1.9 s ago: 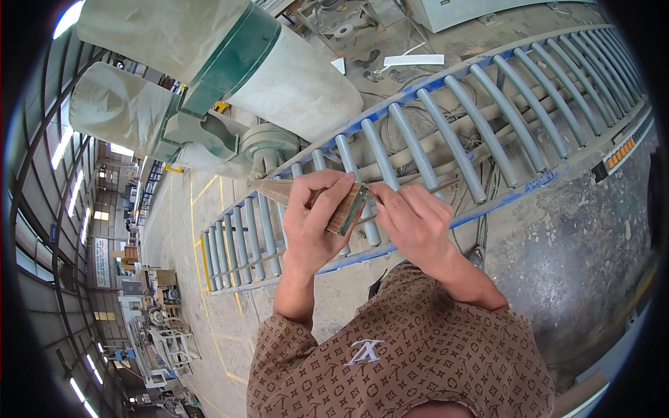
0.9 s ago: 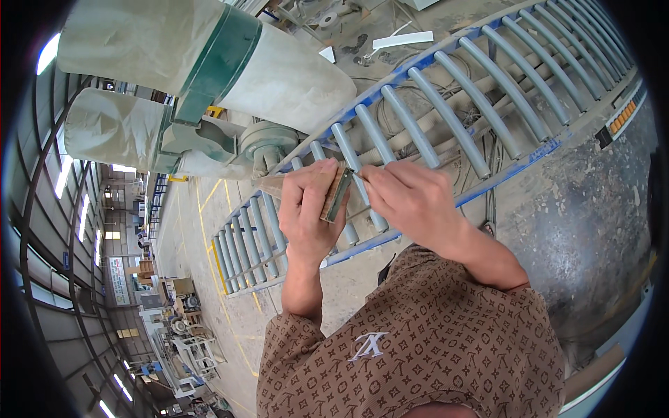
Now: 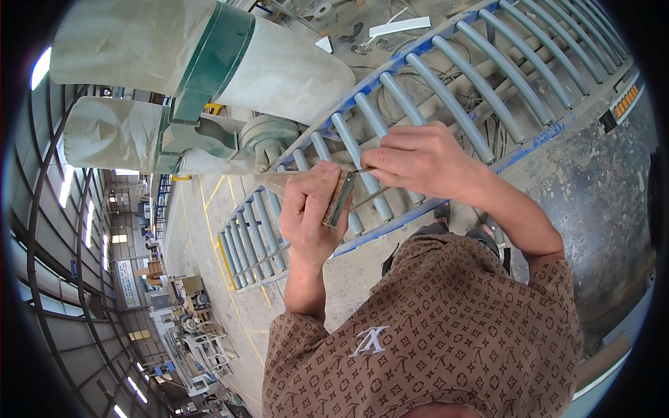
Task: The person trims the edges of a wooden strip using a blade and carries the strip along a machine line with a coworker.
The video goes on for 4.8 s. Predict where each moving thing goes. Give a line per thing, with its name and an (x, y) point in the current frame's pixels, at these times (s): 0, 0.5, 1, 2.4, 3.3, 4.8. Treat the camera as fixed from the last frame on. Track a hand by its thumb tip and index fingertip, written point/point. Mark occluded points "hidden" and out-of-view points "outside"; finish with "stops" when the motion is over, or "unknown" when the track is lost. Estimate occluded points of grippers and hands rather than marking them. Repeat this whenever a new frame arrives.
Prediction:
long wood-grain strip: (277, 182) (286, 178) (291, 178) (299, 198) (308, 203) (292, 194)
flat metal blade: (363, 170) (359, 185) (360, 189) (388, 220) (411, 221) hidden
left hand: (344, 183)/(335, 167) (345, 190)/(337, 172) (348, 195)/(340, 178) (373, 229)/(372, 213) (382, 230)/(381, 220) (284, 191)/(288, 195)
right hand: (376, 167)/(378, 159) (373, 190)/(372, 179) (370, 192)/(374, 185) (396, 222)/(388, 209) (403, 220)/(402, 218) (384, 228)/(382, 191)

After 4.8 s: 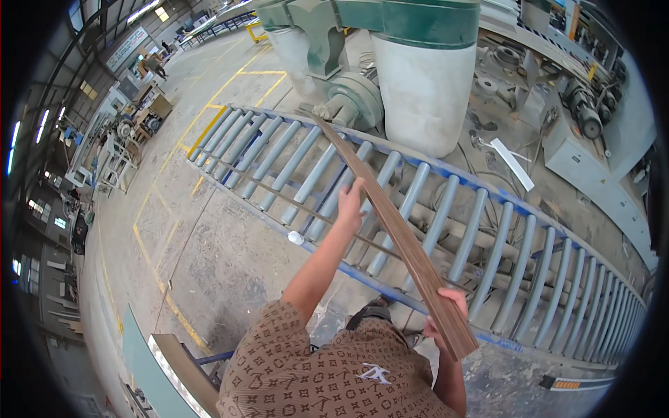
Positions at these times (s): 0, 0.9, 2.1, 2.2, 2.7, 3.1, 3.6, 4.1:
long wood-grain strip: (378, 201) (392, 213) (362, 250) (331, 219) (375, 285) (361, 273) (355, 271) (353, 274)
flat metal blade: hidden (464, 393) hidden hidden hidden hidden hidden (481, 309)
left hand: (366, 181)/(357, 182) (428, 245)/(435, 247) (475, 308)/(481, 303) (493, 319)/(498, 316) (476, 319)/(476, 321) (477, 319)/(480, 321) (486, 316)/(490, 312) (479, 295)/(483, 294)
right hand: (422, 322)/(443, 294) (498, 379)/(501, 377) (462, 329)/(461, 327) (466, 328)/(465, 326) (468, 326)/(464, 325) (465, 325)/(468, 325) (482, 324)/(479, 330) (479, 327)/(478, 330)

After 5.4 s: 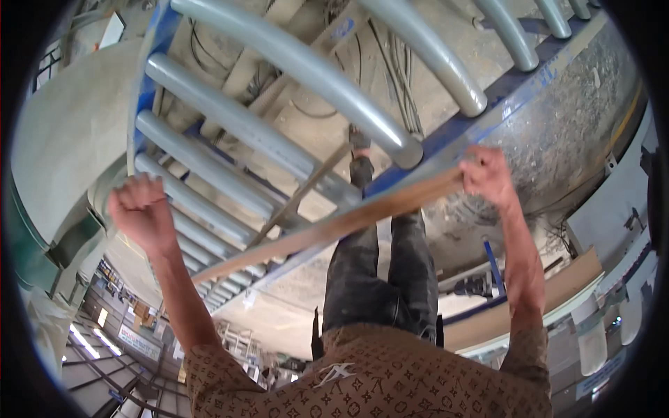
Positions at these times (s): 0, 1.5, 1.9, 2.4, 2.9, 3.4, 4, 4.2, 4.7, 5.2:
long wood-grain strip: (308, 236) (211, 197) stops
flat metal blade: hidden hidden hidden hidden (315, 342) (362, 353) (398, 294) (412, 285) hidden hidden
left hand: (148, 186)/(160, 195) (362, 312)/(363, 310) (309, 318)/(315, 307) (292, 332)/(297, 331) (322, 350)/(328, 347) (373, 357)/(373, 354) (403, 289)/(410, 281) (403, 292)/(412, 286) (404, 290)/(411, 283) (389, 283)/(397, 276)
right hand: (455, 164)/(464, 162) (386, 217)/(385, 209) (272, 298)/(277, 297) (260, 328)/(264, 323) (306, 336)/(308, 335) (352, 352)/(355, 349) (393, 295)/(392, 293) (407, 285)/(405, 283) (386, 269)/(384, 265) (283, 283)/(282, 278)

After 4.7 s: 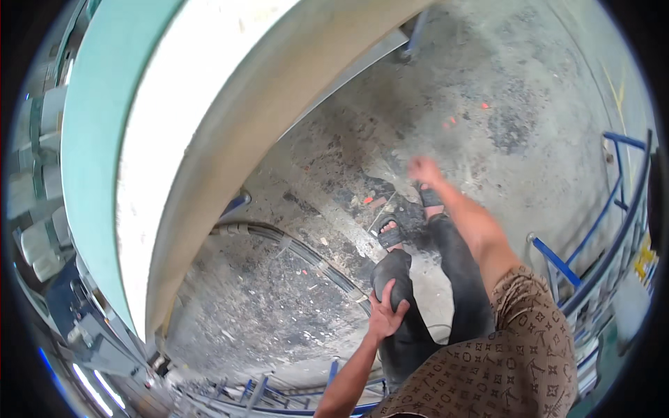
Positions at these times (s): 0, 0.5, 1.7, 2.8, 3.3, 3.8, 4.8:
long wood-grain strip: (540, 319) (540, 319) (536, 288) (450, 388) outside (257, 391) (198, 369)
left hand: (415, 300)/(399, 276) (437, 265)/(421, 259) (592, 303)/(586, 303) unknown
right hand: (426, 161)/(428, 161) (551, 305)/(547, 305) (520, 382)/(520, 379) outside (338, 394)/(320, 390) (313, 385)/(299, 379) (228, 382)/(221, 376)

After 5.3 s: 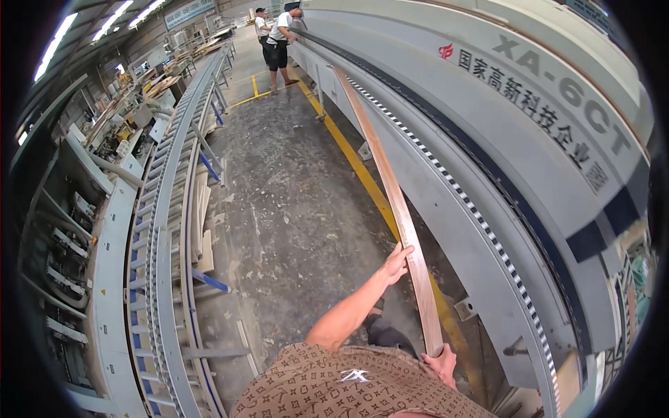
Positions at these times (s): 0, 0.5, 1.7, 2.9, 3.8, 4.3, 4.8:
long wood-grain strip: (397, 204) (373, 134) (324, 71) (272, 55) (258, 44) (251, 45) (250, 47)
left hand: (414, 244)/(411, 235) (375, 175)/(375, 179) (281, 140)/(284, 145) (280, 61)/(278, 66) (255, 52)/(255, 54) (232, 106)/(229, 111) (238, 99)/(239, 104)
right hand: (421, 354)/(439, 351) (400, 208)/(413, 208) (336, 115)/(344, 117) (287, 86)/(292, 90) (264, 59)/(263, 62) stops

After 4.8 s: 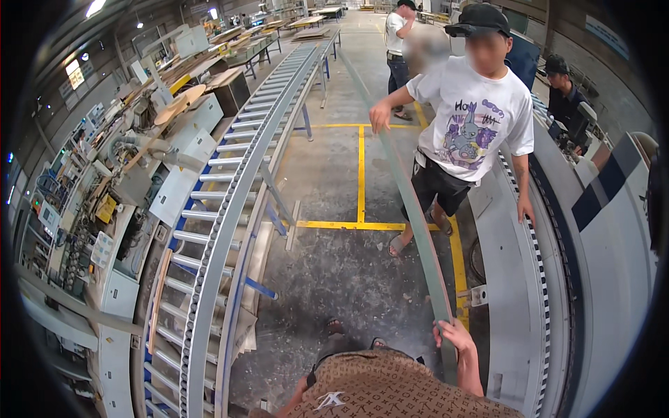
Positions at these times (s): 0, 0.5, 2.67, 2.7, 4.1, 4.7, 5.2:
long wood-grain strip: (406, 188) (380, 181) (350, 247) (349, 250) (290, 206) (248, 164) (217, 184)
left hand: (314, 374)/(313, 373) (284, 325)/(284, 326) (354, 279)/(360, 290) (356, 282)/(361, 293) (304, 242)/(306, 248) (228, 189)/(227, 185) (205, 264)/(198, 251)
right hand: (437, 321)/(434, 325) (398, 260)/(411, 254) (356, 349)/(379, 343) (355, 357)/(378, 352) (310, 350)/(332, 350) (243, 187)/(251, 190) (234, 230)/(238, 230)

